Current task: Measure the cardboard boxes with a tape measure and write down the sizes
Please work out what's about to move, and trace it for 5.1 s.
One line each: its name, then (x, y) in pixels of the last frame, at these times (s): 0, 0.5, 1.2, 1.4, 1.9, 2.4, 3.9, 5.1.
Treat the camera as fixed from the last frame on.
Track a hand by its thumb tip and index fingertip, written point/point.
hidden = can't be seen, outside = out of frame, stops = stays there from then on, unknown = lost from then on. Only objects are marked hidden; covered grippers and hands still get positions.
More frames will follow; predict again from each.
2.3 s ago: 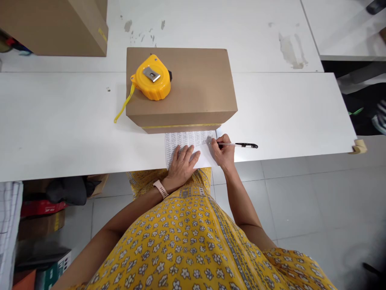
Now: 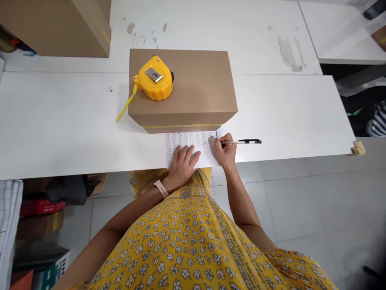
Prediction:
yellow tape measure: (155, 80) (155, 80) (155, 80) (155, 80) (155, 80) (155, 80) (174, 122) (89, 76)
black and clear pen: (239, 142) (238, 143) (239, 143) (240, 143) (240, 142) (240, 143) (224, 145) (224, 145)
left hand: (197, 167)/(199, 152) (197, 167)/(199, 153) (197, 166)/(199, 152) (197, 166)/(199, 152) (197, 167)/(199, 153) (197, 167)/(199, 152) (180, 134)/(172, 109) (68, 59)/(85, 65)
right hand: (215, 139)/(220, 145) (214, 138)/(220, 145) (216, 138)/(221, 144) (215, 139)/(220, 145) (216, 139)/(221, 145) (216, 139)/(222, 145) (245, 138)/(242, 129) (235, 71)/(238, 69)

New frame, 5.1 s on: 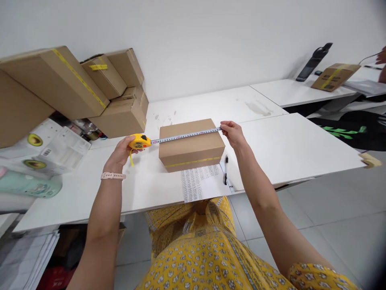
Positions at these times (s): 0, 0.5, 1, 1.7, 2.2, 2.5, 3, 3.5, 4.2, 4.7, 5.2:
yellow tape measure: (140, 143) (150, 142) (150, 141) (181, 186) (202, 179) (208, 181) (170, 188) (151, 160) (193, 194) (198, 198) (199, 199)
left hand: (137, 137)/(141, 138) (146, 135)/(150, 137) (146, 135)/(151, 137) (179, 184)/(186, 171) (200, 172)/(206, 170) (208, 175)/(211, 173) (179, 191)/(168, 175) (154, 159)/(150, 151) (196, 196)/(193, 182) (202, 203)/(198, 185) (203, 208)/(199, 186)
right hand: (219, 127)/(221, 125) (212, 128)/(213, 129) unknown

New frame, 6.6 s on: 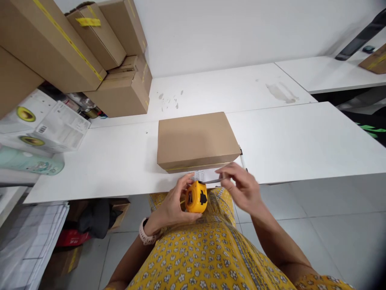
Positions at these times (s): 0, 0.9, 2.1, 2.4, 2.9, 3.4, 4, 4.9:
yellow tape measure: (196, 197) (184, 139) (189, 120) stops
black and clear pen: (243, 160) (243, 160) (242, 156) (248, 163) (234, 161) (229, 160) (248, 155) (236, 151)
left hand: (200, 215)/(193, 174) (195, 162)/(191, 137) (214, 195)/(212, 170) (213, 190)/(213, 170) (212, 187)/(213, 169) (211, 188)/(213, 170) (210, 188)/(211, 172) (209, 188)/(211, 173)
right hand: (224, 177)/(217, 171) (215, 181)/(210, 176) (241, 160)/(243, 156) (254, 163)/(250, 156) (239, 159)/(227, 159) (219, 160)/(222, 160) (239, 157)/(242, 164) (222, 160)/(227, 165)

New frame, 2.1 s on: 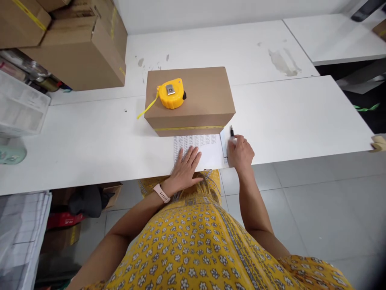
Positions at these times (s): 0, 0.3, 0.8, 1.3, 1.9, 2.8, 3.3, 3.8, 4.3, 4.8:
black and clear pen: (233, 139) (241, 149) (230, 152) (226, 150) (248, 144) (233, 144) (229, 143) stops
left hand: (203, 177)/(201, 153) (201, 173)/(202, 153) stops
right hand: (232, 142)/(234, 138) (244, 145)/(241, 137) (230, 141)/(217, 142) (209, 143)/(212, 142) (230, 139)/(232, 146) (212, 142)/(216, 147) stops

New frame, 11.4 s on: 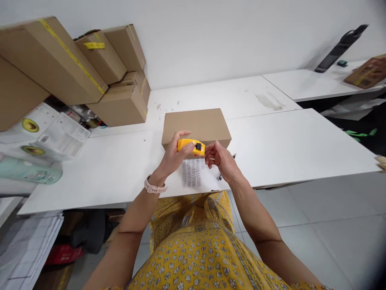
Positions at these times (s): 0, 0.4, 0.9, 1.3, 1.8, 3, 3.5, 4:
yellow tape measure: (191, 147) (158, 126) (144, 123) (153, 124) (150, 126) (200, 173) (205, 170) (195, 174)
left hand: (195, 143)/(191, 135) (159, 121)/(159, 121) (145, 117)/(146, 120) (153, 116)/(155, 121) (150, 118)/(152, 123) (203, 170)/(205, 167) (207, 160)/(211, 163) (198, 170)/(195, 162)
right hand: (215, 138)/(205, 152) (241, 114)/(241, 127) (224, 112)/(227, 123) (219, 115)/(224, 124) (217, 116)/(225, 124) (195, 101)/(201, 110) (192, 109)/(200, 114) (214, 88)/(211, 98)

